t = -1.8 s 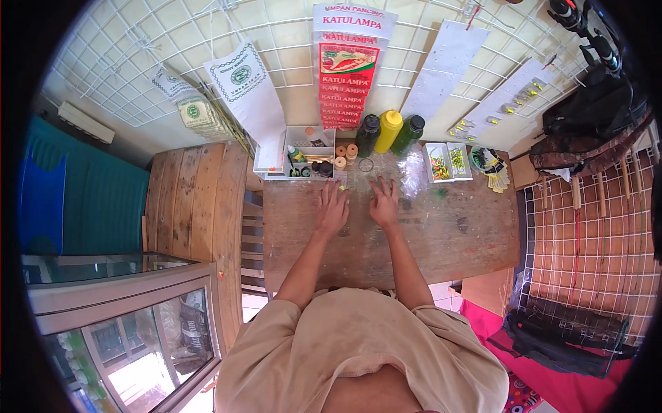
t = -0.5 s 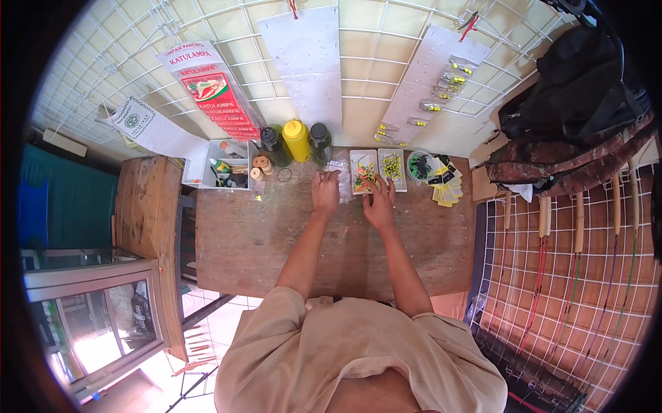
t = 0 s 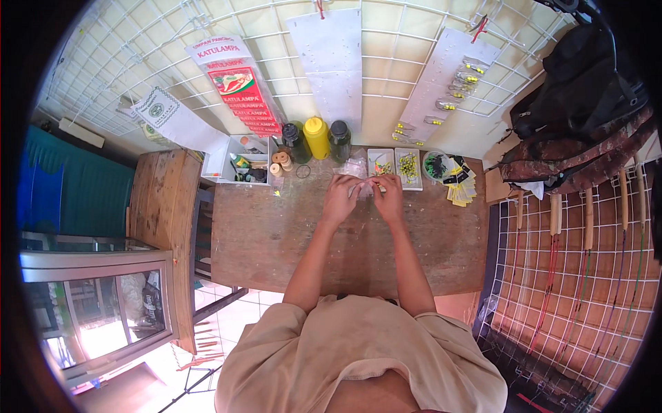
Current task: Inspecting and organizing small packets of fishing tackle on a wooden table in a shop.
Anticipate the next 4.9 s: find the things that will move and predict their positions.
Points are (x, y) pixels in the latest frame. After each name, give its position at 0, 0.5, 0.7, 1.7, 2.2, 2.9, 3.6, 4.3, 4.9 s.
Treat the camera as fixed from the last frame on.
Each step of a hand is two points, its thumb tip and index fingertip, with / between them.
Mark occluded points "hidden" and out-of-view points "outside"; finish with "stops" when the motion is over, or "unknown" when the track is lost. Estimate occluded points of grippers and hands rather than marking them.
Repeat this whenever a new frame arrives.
left hand: (359, 187)/(360, 183) (353, 187)/(352, 184) (356, 188)/(354, 185) (356, 188)/(355, 184) (355, 187)/(354, 182) (356, 189)/(356, 183) (355, 191)/(354, 187) (356, 197)/(360, 180) (356, 200)/(356, 179)

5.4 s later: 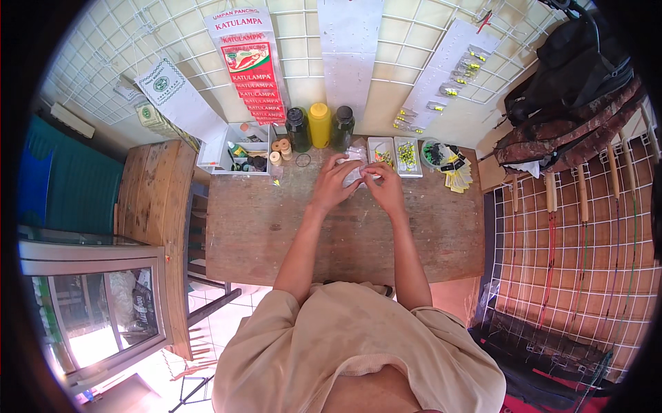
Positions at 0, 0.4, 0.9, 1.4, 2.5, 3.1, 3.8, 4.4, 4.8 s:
right hand: (363, 175)/(364, 171) (368, 173)/(367, 169) (373, 180)/(362, 171) (374, 180)/(363, 170) (370, 176)/(373, 168) (382, 174)/(384, 163) (380, 175)/(376, 175) stops

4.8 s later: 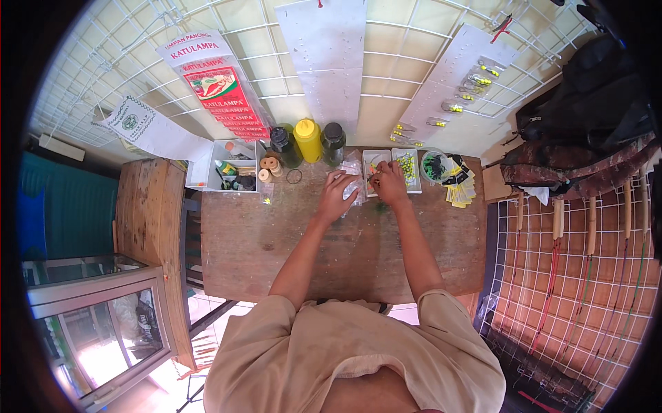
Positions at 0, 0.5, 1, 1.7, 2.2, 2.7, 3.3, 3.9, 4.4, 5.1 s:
tiny orange fishing float: hidden hidden hidden (374, 168) (361, 173) hidden hidden hidden hidden hidden
tiny yellow-green fishing float: hidden hidden hidden hidden hidden hidden hidden hidden (376, 176) (362, 172)
right hand: (375, 185)/(374, 185) (375, 186)/(376, 185) (373, 187)/(374, 187) (377, 171)/(376, 163) (367, 181)/(364, 169) (380, 179)/(377, 174) (371, 185)/(369, 182) (373, 186)/(372, 182) (376, 174)/(378, 171) (367, 177)/(365, 171)

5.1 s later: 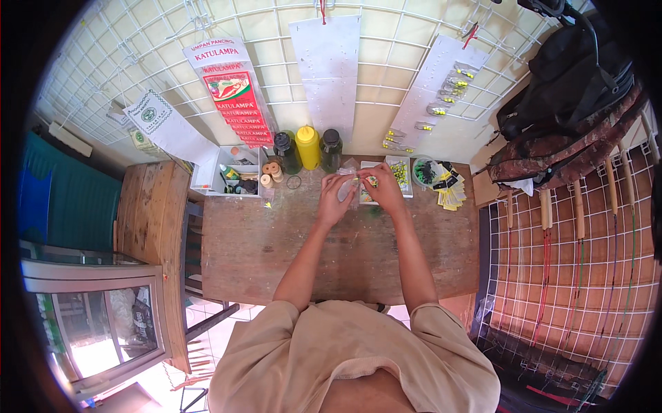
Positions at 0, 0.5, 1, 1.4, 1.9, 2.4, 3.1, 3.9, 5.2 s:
right hand: (362, 182)/(360, 176) (366, 180)/(362, 175) (376, 182)/(372, 166) (369, 184)/(370, 164) (375, 184)/(374, 167) (377, 192)/(375, 175) (369, 181)/(368, 172) (375, 188)/(362, 181) (373, 196)/(372, 191)

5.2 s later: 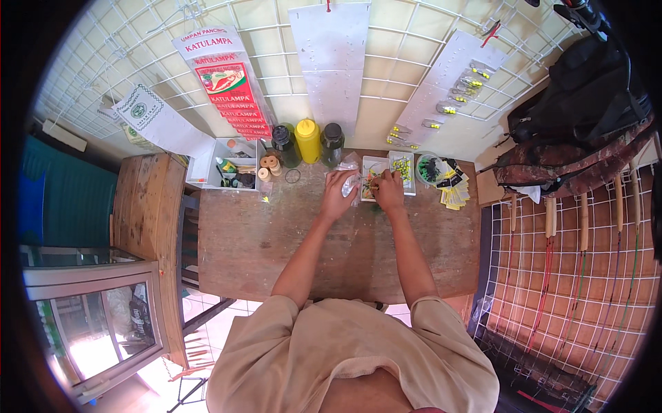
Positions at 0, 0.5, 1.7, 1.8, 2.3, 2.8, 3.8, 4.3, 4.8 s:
right hand: (374, 191)/(373, 186) (373, 185)/(371, 183) (371, 172)/(371, 166) (371, 172)/(371, 166) (367, 177)/(365, 167) (379, 188)/(362, 175) (379, 185)/(365, 176) (379, 185)/(365, 175) (378, 188)/(360, 178)

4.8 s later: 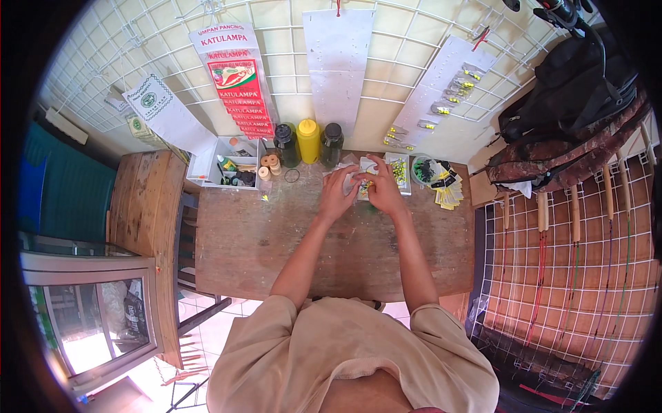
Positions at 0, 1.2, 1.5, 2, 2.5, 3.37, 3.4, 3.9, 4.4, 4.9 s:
small clear plastic zip bag: (351, 183) (350, 185) (351, 184) (349, 182) (354, 185) (369, 196) (371, 194) (381, 190) (331, 198) (274, 195)
tiny orange fishing float: hidden hidden hidden hidden hidden hidden hidden (381, 194) (333, 200) (276, 200)
left hand: (359, 185)/(355, 168) (358, 187)/(356, 171) (359, 187)/(356, 170) (357, 186)/(355, 171) (354, 181)/(354, 176) (362, 192)/(363, 187) (364, 192)/(364, 187) (371, 187)/(370, 183) (322, 192)/(321, 189) (263, 195)/(263, 187)
right hand: (375, 187)/(358, 178) (376, 190)/(361, 181) (377, 187)/(364, 178) (364, 182)/(363, 171) (365, 181)/(366, 172) (377, 196)/(379, 194) (378, 195)/(380, 193) (390, 189)/(391, 186) (337, 193)/(339, 188) (282, 194)/(283, 192)

